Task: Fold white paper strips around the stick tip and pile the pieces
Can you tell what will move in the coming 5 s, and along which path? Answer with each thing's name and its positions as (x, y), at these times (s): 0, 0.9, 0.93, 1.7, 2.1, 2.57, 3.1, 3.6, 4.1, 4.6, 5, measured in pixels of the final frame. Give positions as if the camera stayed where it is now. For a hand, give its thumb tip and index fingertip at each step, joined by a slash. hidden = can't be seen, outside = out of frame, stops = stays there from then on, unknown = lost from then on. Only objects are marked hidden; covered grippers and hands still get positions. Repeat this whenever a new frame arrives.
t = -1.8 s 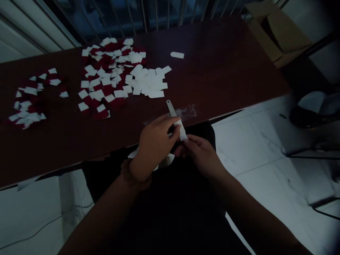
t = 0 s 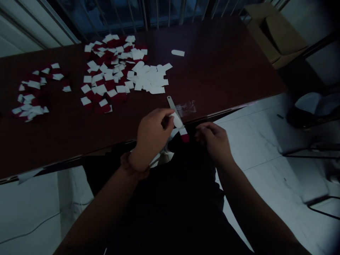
white paper strip: (177, 121) (181, 126) (181, 126) (180, 125) (181, 125) (181, 125) (181, 125) (181, 125) (182, 127) stops
left hand: (173, 118)/(176, 113) (177, 121)/(180, 116) (177, 121)/(180, 116) (178, 132)/(179, 131) (177, 130)/(178, 133) (177, 131)/(178, 133) (176, 133)/(178, 134) (175, 132)/(177, 135) (175, 131)/(178, 134) (177, 131)/(179, 130) (178, 131)/(179, 133)
right hand: (200, 126)/(195, 129) (182, 132)/(175, 137) (182, 131)/(176, 137) (188, 131)/(184, 129) (189, 129)/(185, 129) stops

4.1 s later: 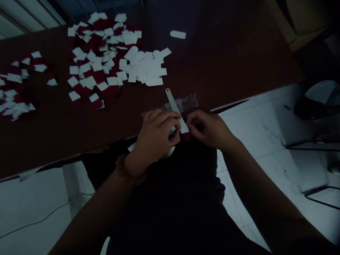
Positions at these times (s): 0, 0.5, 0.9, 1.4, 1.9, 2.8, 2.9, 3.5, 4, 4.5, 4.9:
left hand: (175, 129)/(178, 132) (176, 129)/(178, 128) (177, 128)/(178, 131) (179, 127)/(181, 130) (171, 137)/(173, 138) (178, 136)/(180, 125) (180, 135)/(181, 123) (183, 130)/(174, 129) (178, 129)/(174, 126) (179, 133)/(179, 135) (182, 133)/(179, 120)
right hand: (189, 127)/(187, 124) (188, 127)/(186, 124) (188, 126)/(186, 123) (188, 125)/(186, 122) (189, 126)/(187, 122) (194, 122)/(193, 123) (192, 125)/(189, 122) (184, 122)/(186, 126) (192, 123)/(188, 129) (186, 126)/(183, 132) (186, 129)/(186, 119)

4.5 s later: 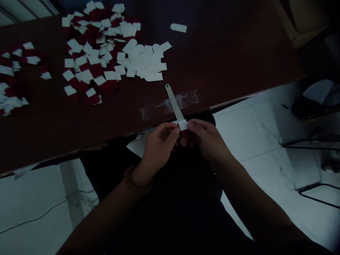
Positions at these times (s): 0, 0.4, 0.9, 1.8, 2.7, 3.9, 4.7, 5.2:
left hand: (179, 129)/(178, 132) (181, 130)/(179, 116) (182, 125)/(181, 119) (181, 122)/(180, 122) (176, 126)/(180, 122) (184, 130)/(186, 130) (186, 128)/(187, 128) (186, 129)/(190, 128)
right hand: (185, 123)/(182, 128) (186, 125)/(186, 115) (184, 124)/(184, 118) (182, 121)/(184, 120) (184, 124)/(185, 122) (188, 125)/(181, 118) (189, 125)/(181, 125) (191, 126)/(182, 124)

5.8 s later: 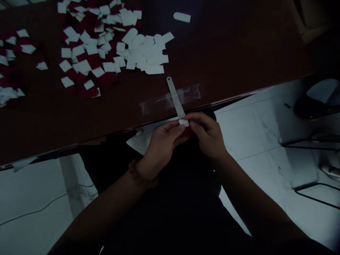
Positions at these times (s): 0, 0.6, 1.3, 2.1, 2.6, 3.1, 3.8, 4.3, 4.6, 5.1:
red and white sleeve piece: (185, 127) (186, 126) (186, 126) (185, 125) (185, 125) (185, 125) (185, 125) (185, 125) (185, 126) (176, 164)
left hand: (187, 124)/(186, 122) (183, 121)/(186, 122) (188, 129)/(187, 134) (188, 127)/(186, 132) (184, 121)/(184, 129) (183, 121)/(184, 124) (179, 116)/(184, 124) (180, 118)/(182, 125) (181, 119)/(185, 125) (175, 168)/(174, 169)
right hand: (191, 123)/(184, 118) (192, 123)/(186, 115) (188, 128)/(191, 141) (187, 127)/(189, 140) (190, 122)/(191, 136) (188, 122)/(190, 132) (189, 121)/(190, 131) (186, 125)/(188, 115) (189, 123)/(186, 108) (200, 166)/(201, 148)

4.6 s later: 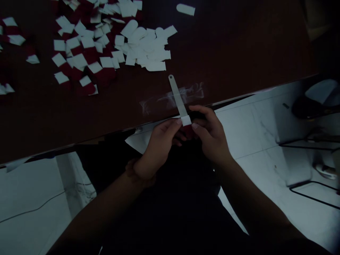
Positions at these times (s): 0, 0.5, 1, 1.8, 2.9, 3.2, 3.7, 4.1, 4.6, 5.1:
red and white sleeve piece: (187, 125) (178, 165) (76, 98) stops
red and white sleeve piece: hidden hidden hidden hidden hidden hidden outside (91, 136) (175, 148) (189, 137)
left hand: (183, 119)/(186, 125) (176, 170)/(175, 170) (25, 119)/(39, 119) outside/(17, 132) outside outside outside (175, 163)/(177, 154) (181, 153)/(179, 139) (186, 135)/(185, 136)
right hand: (191, 123)/(189, 108) (202, 167)/(202, 148) unknown

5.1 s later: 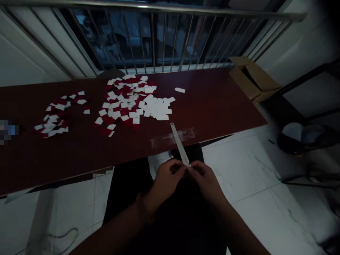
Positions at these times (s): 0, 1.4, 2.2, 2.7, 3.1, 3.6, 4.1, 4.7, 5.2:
red and white sleeve piece: (188, 167) (188, 165) (187, 163) (185, 158) (185, 157) (185, 158) stops
left hand: (185, 166)/(185, 167) (188, 161)/(187, 166) (185, 157)/(184, 162) (180, 153)/(185, 159) (182, 153)/(185, 162) (177, 153)/(186, 163) (177, 168)/(182, 162) (155, 122)/(158, 124) (157, 125)/(163, 121)
right hand: (186, 166)/(187, 169) (187, 161)/(188, 165) (187, 158)/(188, 163) (188, 152)/(188, 159) (186, 160)/(185, 168) (189, 158)/(183, 170) (213, 118)/(207, 121) (206, 115)/(205, 117) (204, 116)/(204, 118)

